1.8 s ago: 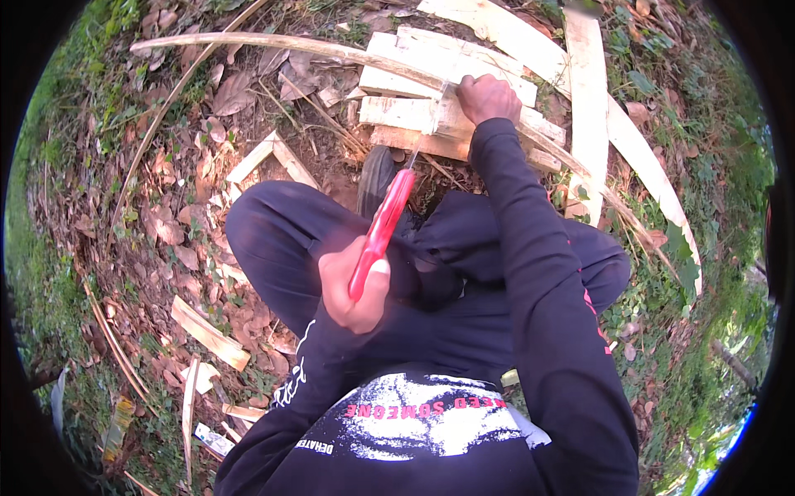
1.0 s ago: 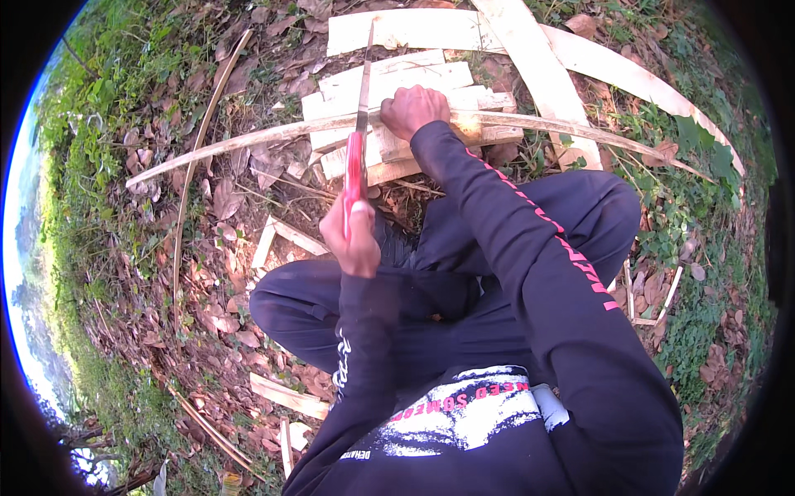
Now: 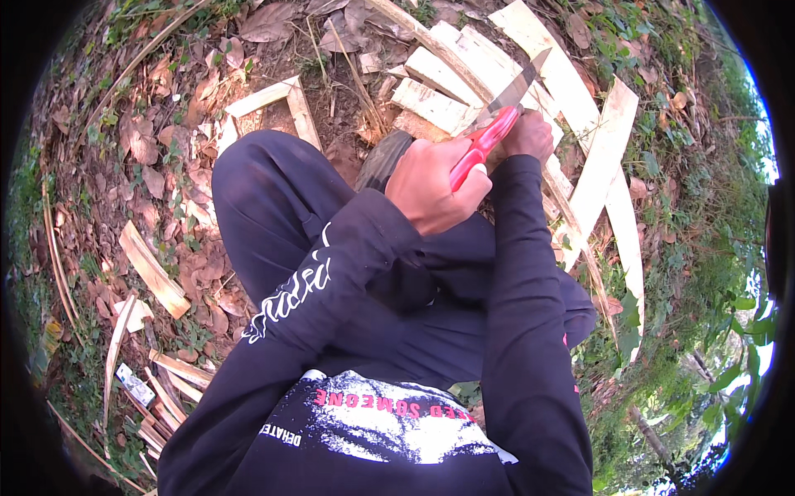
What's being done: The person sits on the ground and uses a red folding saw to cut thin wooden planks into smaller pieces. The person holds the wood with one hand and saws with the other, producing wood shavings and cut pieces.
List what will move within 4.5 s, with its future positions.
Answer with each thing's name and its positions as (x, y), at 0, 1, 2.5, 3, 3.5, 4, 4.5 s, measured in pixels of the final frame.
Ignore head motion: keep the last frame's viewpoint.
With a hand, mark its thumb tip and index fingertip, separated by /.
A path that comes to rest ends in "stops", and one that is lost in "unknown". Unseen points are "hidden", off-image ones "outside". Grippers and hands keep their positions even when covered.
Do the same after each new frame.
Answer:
red-handled hand saw: (497, 128) (490, 139) (408, 158) (433, 162) (434, 169) (450, 155) (475, 136)
long thin wooden strip: (487, 95) (499, 100) (486, 112) (484, 109) (475, 106) stops
left hand: (461, 185)/(462, 177) (473, 198)/(457, 195) (355, 241)/(368, 227) (392, 229)/(390, 228) (388, 242)/(381, 241) (406, 222)/(399, 225) (425, 193)/(420, 203)
right hand: (520, 111)/(520, 120) (519, 106)/(524, 118) (489, 126)/(503, 122) (512, 97)/(514, 106) (503, 105)/(498, 118) stops

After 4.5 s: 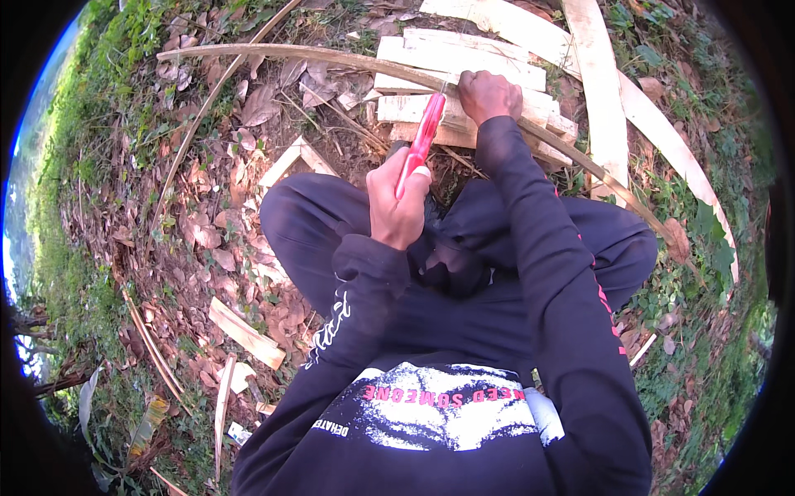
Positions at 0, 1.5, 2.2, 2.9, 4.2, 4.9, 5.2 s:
red-handled hand saw: (432, 114) (426, 145) (425, 144) (426, 164) (429, 133) (352, 179) (397, 164)
long thin wooden strip: (451, 89) (460, 84) (462, 85) (466, 84) (461, 83) (450, 93) (457, 93)
left hand: (415, 181)/(419, 192) (412, 208)/(414, 213) (418, 213)/(419, 217) (421, 243)/(419, 241) (417, 193)/(417, 205) (336, 263)/(351, 256) (387, 238)/(395, 234)
right hand: (470, 77)/(475, 89) (482, 68)/(484, 85) (487, 70)/(490, 86) (489, 66)/(496, 80) (480, 67)/(485, 80) (463, 86)/(481, 74) (470, 95)/(488, 85)

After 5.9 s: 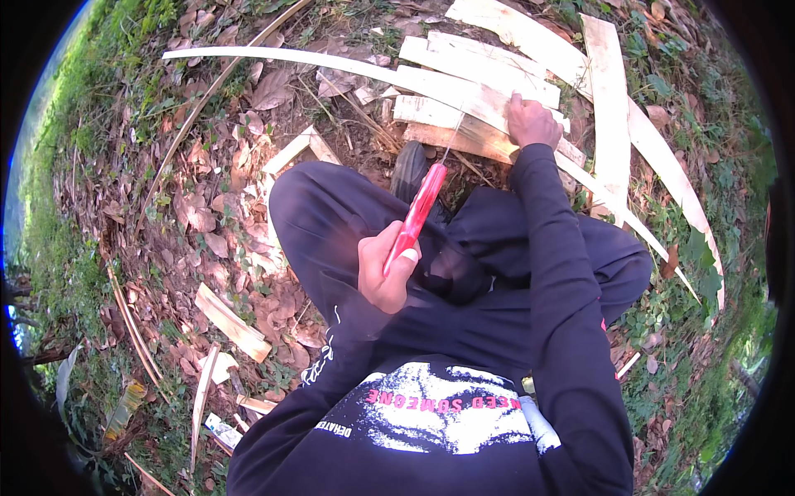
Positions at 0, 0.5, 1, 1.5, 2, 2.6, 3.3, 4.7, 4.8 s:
red-handled hand saw: (432, 182) (414, 180) (417, 167) (432, 179) (426, 182) (451, 148) (431, 185) (429, 186) (436, 156)
left hand: (411, 254)/(412, 254) (389, 251)/(397, 251) (388, 240)/(398, 239) (414, 255)/(423, 242) (405, 239)/(410, 251) (429, 210)/(433, 228) (408, 248)/(418, 259) (408, 242)/(413, 251) (417, 212)/(421, 223)
right hand: (514, 94)/(520, 110) (515, 96)/(518, 113) (511, 98)/(513, 117) (489, 85)/(496, 105) (486, 84)/(494, 108) (496, 81)/(499, 105) (499, 74)/(504, 97) stops

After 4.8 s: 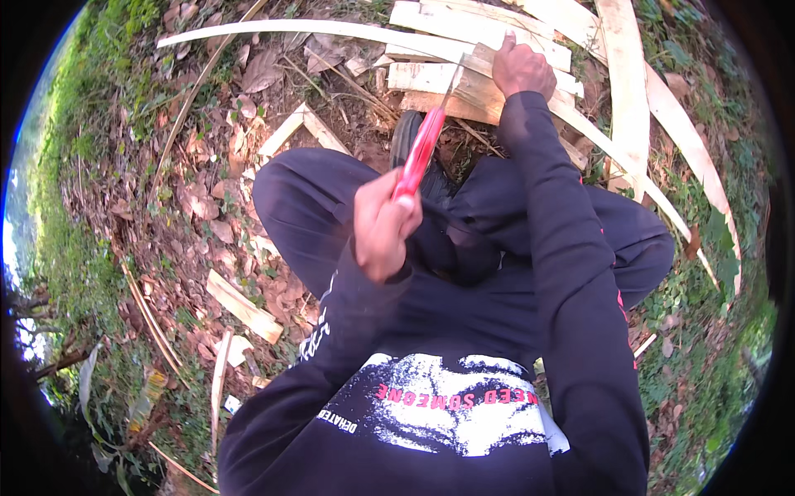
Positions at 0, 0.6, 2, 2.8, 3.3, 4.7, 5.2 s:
red-handled hand saw: (431, 126) (456, 123) (462, 61) (457, 93) (448, 87) (452, 67) (415, 139)
long thin wooden strip: (482, 66) (510, 72) (501, 56) (510, 56) (498, 53) (488, 53) (502, 61)
left hand: (412, 189)/(418, 201) (448, 182)/(451, 181) (460, 106)/(463, 118) (451, 141)/(450, 150) (442, 139)/(443, 151) (445, 124)/(449, 134) (399, 209)/(401, 211)
right hand: (510, 35)/(514, 59) (528, 32)/(542, 57) (530, 31)/(541, 58) (531, 31)/(543, 55) (524, 27)/(537, 50) (526, 34)/(534, 58) (529, 36)/(537, 57)

